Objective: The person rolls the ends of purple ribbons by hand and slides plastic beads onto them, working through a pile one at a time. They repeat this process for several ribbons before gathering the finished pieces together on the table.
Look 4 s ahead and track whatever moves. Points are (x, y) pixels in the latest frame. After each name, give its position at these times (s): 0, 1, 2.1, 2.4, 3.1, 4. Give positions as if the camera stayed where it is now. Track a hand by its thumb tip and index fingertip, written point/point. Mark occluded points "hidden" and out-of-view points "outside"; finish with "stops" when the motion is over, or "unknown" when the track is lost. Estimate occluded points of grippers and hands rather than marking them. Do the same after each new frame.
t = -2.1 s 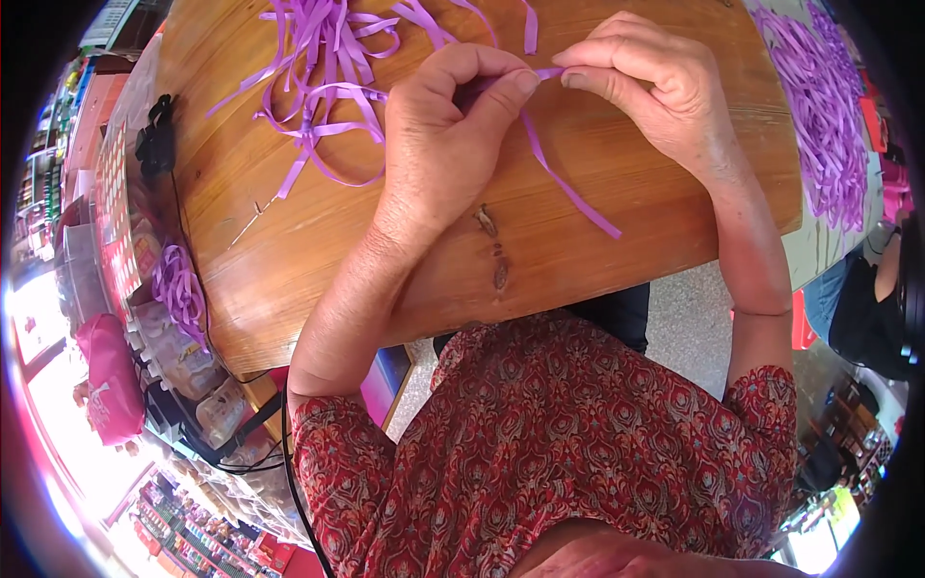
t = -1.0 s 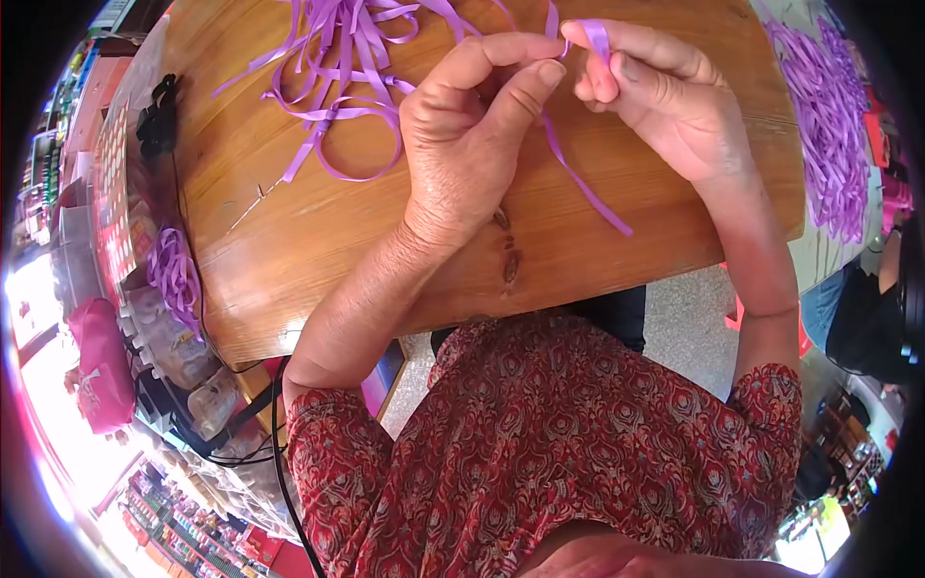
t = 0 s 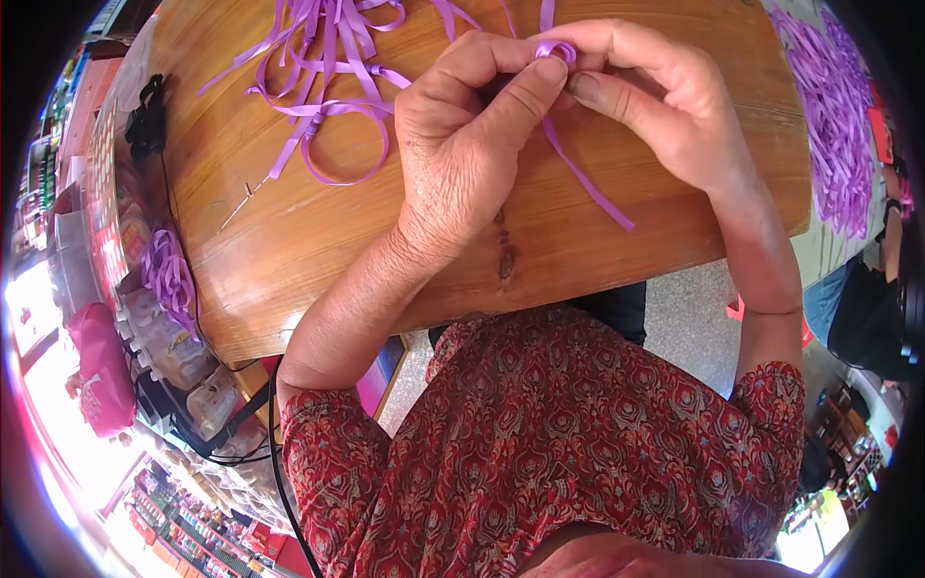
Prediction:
purple ribbon with plastic beads: (555, 53) (549, 73) (553, 56) (562, 65) (571, 64) (576, 78)
left hand: (556, 66)/(559, 66) (546, 74)/(545, 72) (523, 61)/(541, 48) (540, 71)/(543, 52) (565, 88)/(570, 56) (558, 77)/(560, 74)
right hand: (575, 89)/(545, 39) (595, 82)/(598, 43) (628, 92)/(628, 70) (608, 74)/(599, 52) (621, 70)/(615, 62) (624, 94)/(612, 57)

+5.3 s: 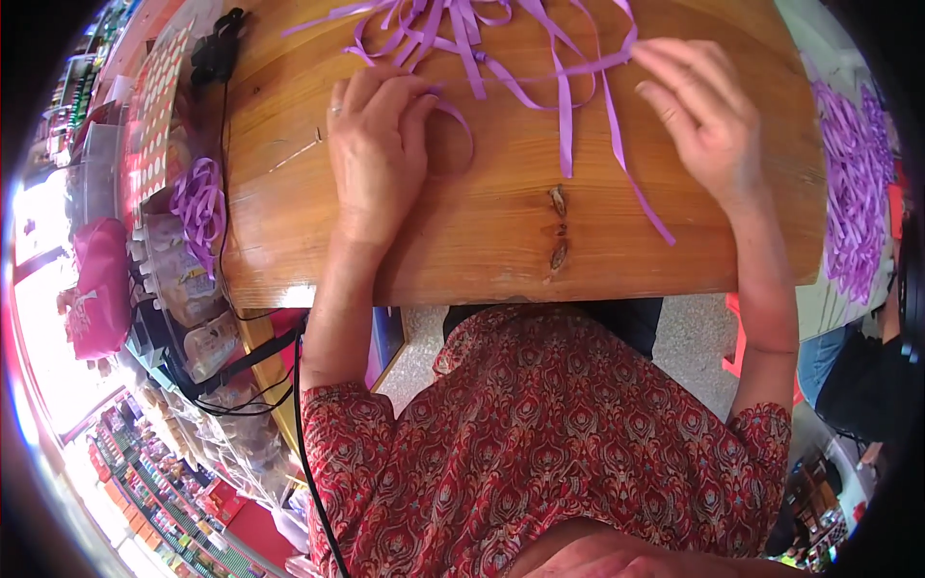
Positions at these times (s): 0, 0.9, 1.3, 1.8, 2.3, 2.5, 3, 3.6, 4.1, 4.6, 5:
purple ribbon with plastic beads: (542, 77) (584, 111) (594, 63) (563, 53) (571, 53) (587, 142) (554, 138) (592, 139) stops
left hand: (425, 100)/(423, 87) (460, 134)/(462, 125) (323, 115)/(318, 107) (241, 149)/(241, 143) (205, 102)/(230, 93) (305, 60)/(345, 44) (533, 96)/(536, 61) (564, 107)/(573, 83) (544, 112)/(550, 88) (549, 114)/(554, 88) (557, 124)/(569, 99)
right hand: (656, 83)/(645, 43) (725, 124)/(730, 111) (825, 134)/(828, 127) (866, 157)/(862, 142) (872, 135)/(873, 126) (832, 95)/(817, 60) (573, 130)/(549, 55) (590, 123)/(579, 79) (606, 123)/(579, 61) (614, 126)/(604, 91) (609, 125)/(601, 97)

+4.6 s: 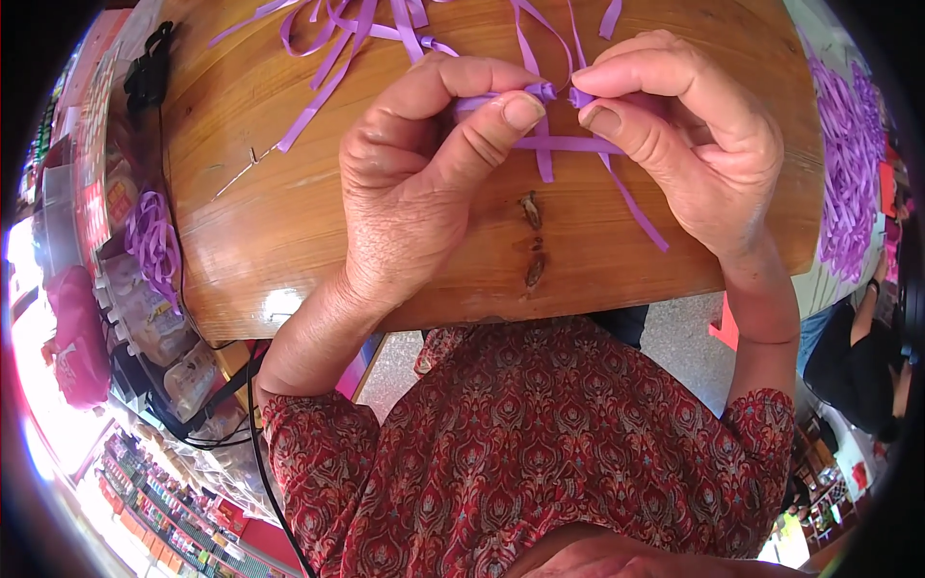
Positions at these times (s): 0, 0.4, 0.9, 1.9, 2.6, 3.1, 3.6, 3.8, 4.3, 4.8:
purple ribbon with plastic beads: (564, 143) (569, 144) (566, 125) (580, 122) (587, 146) (598, 180) (595, 167) (619, 191) (608, 206) (616, 217)
left hand: (519, 113)/(524, 81) (530, 124)/(543, 93) (537, 135)/(545, 119) (544, 136)/(546, 117) (538, 151)/(558, 134) (568, 193)/(583, 151) (584, 243)/(588, 211) (606, 210)/(587, 170) (606, 254)/(600, 178) (609, 262)/(608, 203)
right hand: (598, 122)/(588, 83) (593, 121)/(584, 90) (592, 130)/(584, 99) (597, 149)/(586, 70) (588, 188)/(596, 120) (631, 212)/(639, 170) (610, 255)/(590, 205) (615, 256)/(600, 206) (619, 236)/(617, 185) (625, 226)/(633, 183)

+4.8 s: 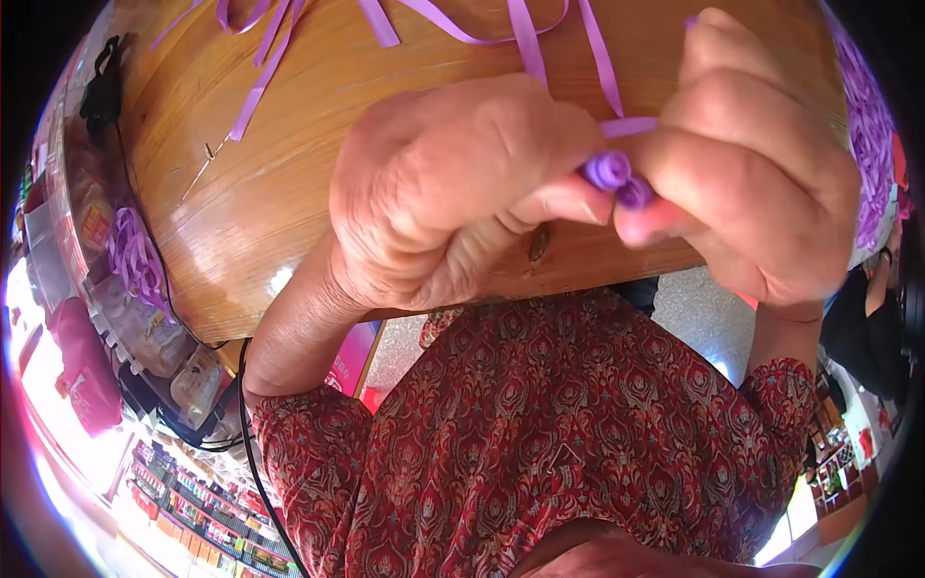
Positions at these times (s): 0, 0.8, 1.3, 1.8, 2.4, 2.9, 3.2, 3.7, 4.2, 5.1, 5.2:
purple ribbon with plastic beads: (616, 173) (607, 106) (604, 120) (602, 143) (620, 179) (608, 125) (579, 156) (609, 165) (749, 36) hidden hidden
left hand: (608, 235)/(604, 157) (562, 131)/(583, 95) (591, 146)/(583, 112) (580, 183)/(583, 124) (612, 228)/(613, 165) (603, 171)/(598, 148) (578, 90)/(589, 91) (482, 27)/(542, 31) outside outside outside
right hand: (628, 183)/(635, 130) (650, 116)/(629, 54) (635, 152)/(620, 81) (604, 182)/(581, 109) (599, 214)/(616, 136) (602, 210)/(632, 131) (677, 180)/(650, 10) (640, 80)/(638, 22) (830, 100)/(833, 77) outside outside

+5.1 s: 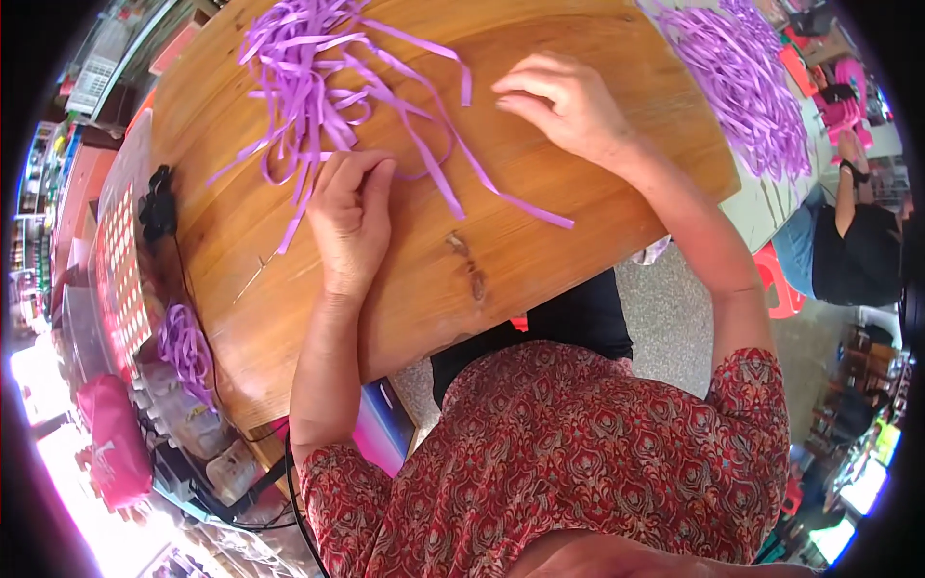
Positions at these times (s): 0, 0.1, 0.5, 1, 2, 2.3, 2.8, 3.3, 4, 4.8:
bunch of loose purple ribbons: (303, 72) (303, 72) (316, 61) (323, 43) (306, 82) stops
left hand: (384, 165)/(383, 162) (388, 164)/(386, 160) (420, 163)/(423, 158) (341, 164)/(322, 129) (257, 167)/(228, 148) (387, 165)/(396, 143) (350, 142)/(344, 117) (376, 157)/(375, 149) (374, 149)/(374, 129) (376, 156)/(370, 139)
right hand: (505, 99)/(504, 84) (453, 87)/(457, 75) (382, 54)/(396, 50) (367, 167)/(368, 156) (422, 92)/(426, 93) (401, 169)/(406, 147) (419, 135)/(421, 126) (439, 119)/(414, 113) (421, 118)/(386, 104) (391, 136)/(345, 112)

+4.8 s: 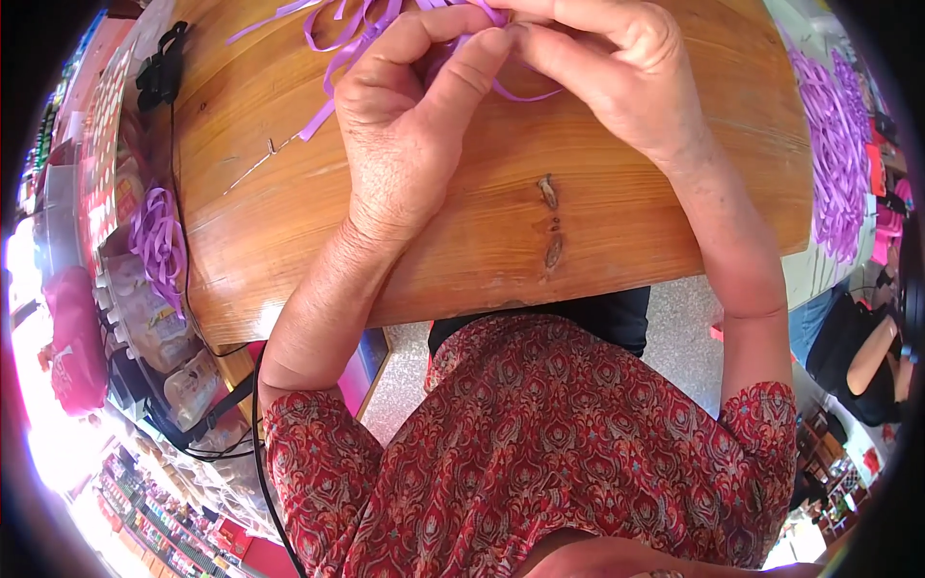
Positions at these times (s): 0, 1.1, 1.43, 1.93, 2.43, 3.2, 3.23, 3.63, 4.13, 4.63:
purple ribbon with plastic beads: (496, 17) (500, 67) (492, 35) (500, 24) (487, 25) (515, 31) (517, 30) (519, 35) (518, 50) (508, 31)
left hand: (475, 38)/(473, 16) (496, 59)/(503, 61) (482, 38)/(487, 37) (472, 39)/(493, 25) (467, 44)/(490, 33) (498, 54)/(504, 25) (502, 58)/(505, 32) (491, 64)/(488, 45) (492, 63)/(488, 52) (455, 38)/(466, 30)
right hand: (519, 15)/outside (549, 64)/(508, 15) (537, 42)/(529, 0) (534, 20)/(518, 28) (539, 32)/(532, 2) (561, 16)/(532, 1) (578, 30)/(546, 10) outside (557, 71)/(546, 23) (571, 42)/(569, 11)

